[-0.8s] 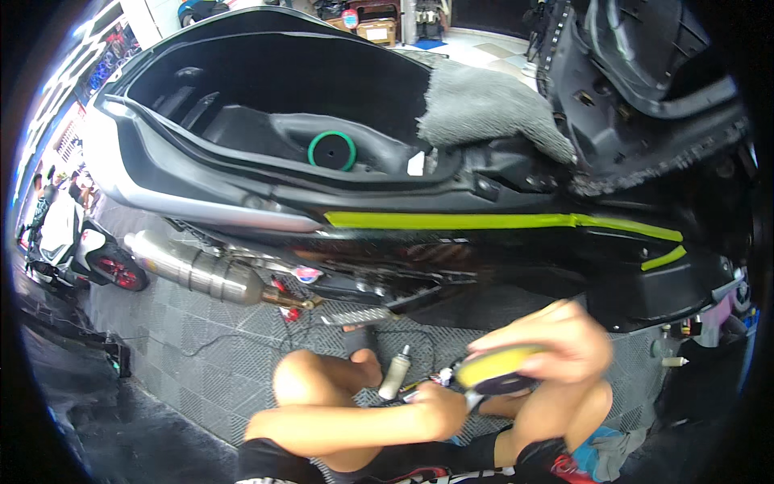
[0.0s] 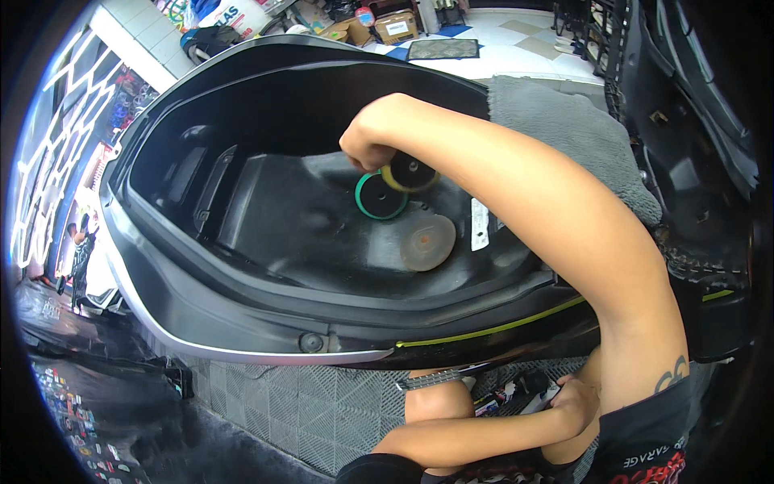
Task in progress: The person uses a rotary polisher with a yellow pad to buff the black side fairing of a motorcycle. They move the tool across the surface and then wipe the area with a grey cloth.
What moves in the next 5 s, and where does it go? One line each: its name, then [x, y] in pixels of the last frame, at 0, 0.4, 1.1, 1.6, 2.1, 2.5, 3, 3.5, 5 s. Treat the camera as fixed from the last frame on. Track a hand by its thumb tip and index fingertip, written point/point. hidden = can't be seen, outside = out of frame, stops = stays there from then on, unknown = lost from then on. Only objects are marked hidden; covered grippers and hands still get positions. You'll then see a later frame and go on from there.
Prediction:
orange foam polishing pad: [426, 241] [423, 228] [413, 185] [604, 418] hidden hidden hidden hidden [473, 425]
black rotary polisher: [532, 393] hidden hidden [492, 391] [492, 391] [501, 377] [503, 367] hidden [522, 417]
left hand: [564, 414]/[568, 405] [583, 390]/[581, 381] [581, 397]/[574, 386] [602, 418]/[604, 388] [518, 454]/[533, 425] [521, 396]/[531, 368] [520, 391]/[524, 363] [528, 383]/[526, 363] [473, 431]/[472, 381]
right hand: [384, 160]/[377, 169] [460, 236]/[450, 234] [455, 186]/[432, 136] [637, 429]/[625, 397] [556, 456]/[561, 440] [567, 454]/[572, 437] [550, 448]/[557, 428] [536, 440]/[541, 423] [513, 452]/[536, 418]

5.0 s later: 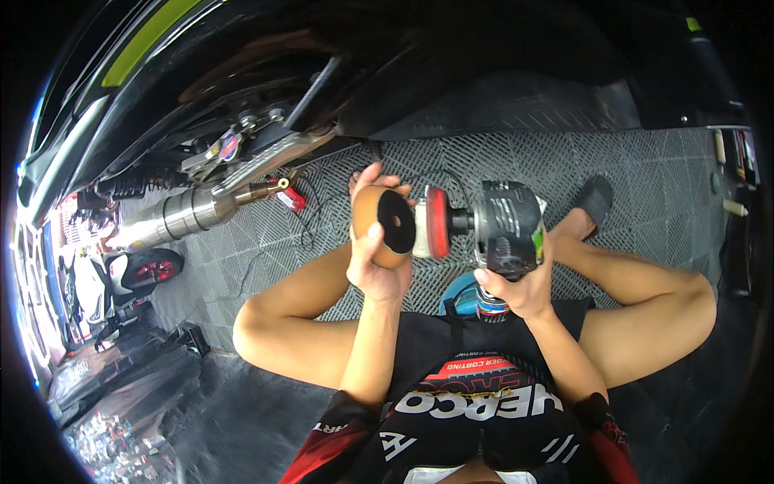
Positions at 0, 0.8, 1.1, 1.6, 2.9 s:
orange foam polishing pad: [383, 226] [396, 229] [394, 233] [396, 242] [449, 272]
black rotary polisher: [498, 232] [473, 241] [471, 246] [471, 251] [545, 227]
left hand: [375, 232]/[372, 167] [391, 233]/[395, 176] [375, 236]/[394, 189] [384, 250]/[394, 195] [429, 222]/[452, 221]
right hand: [477, 273]/[502, 215] [460, 274]/[492, 224] [458, 279]/[489, 229] [457, 286]/[487, 232] [526, 277]/[528, 225]

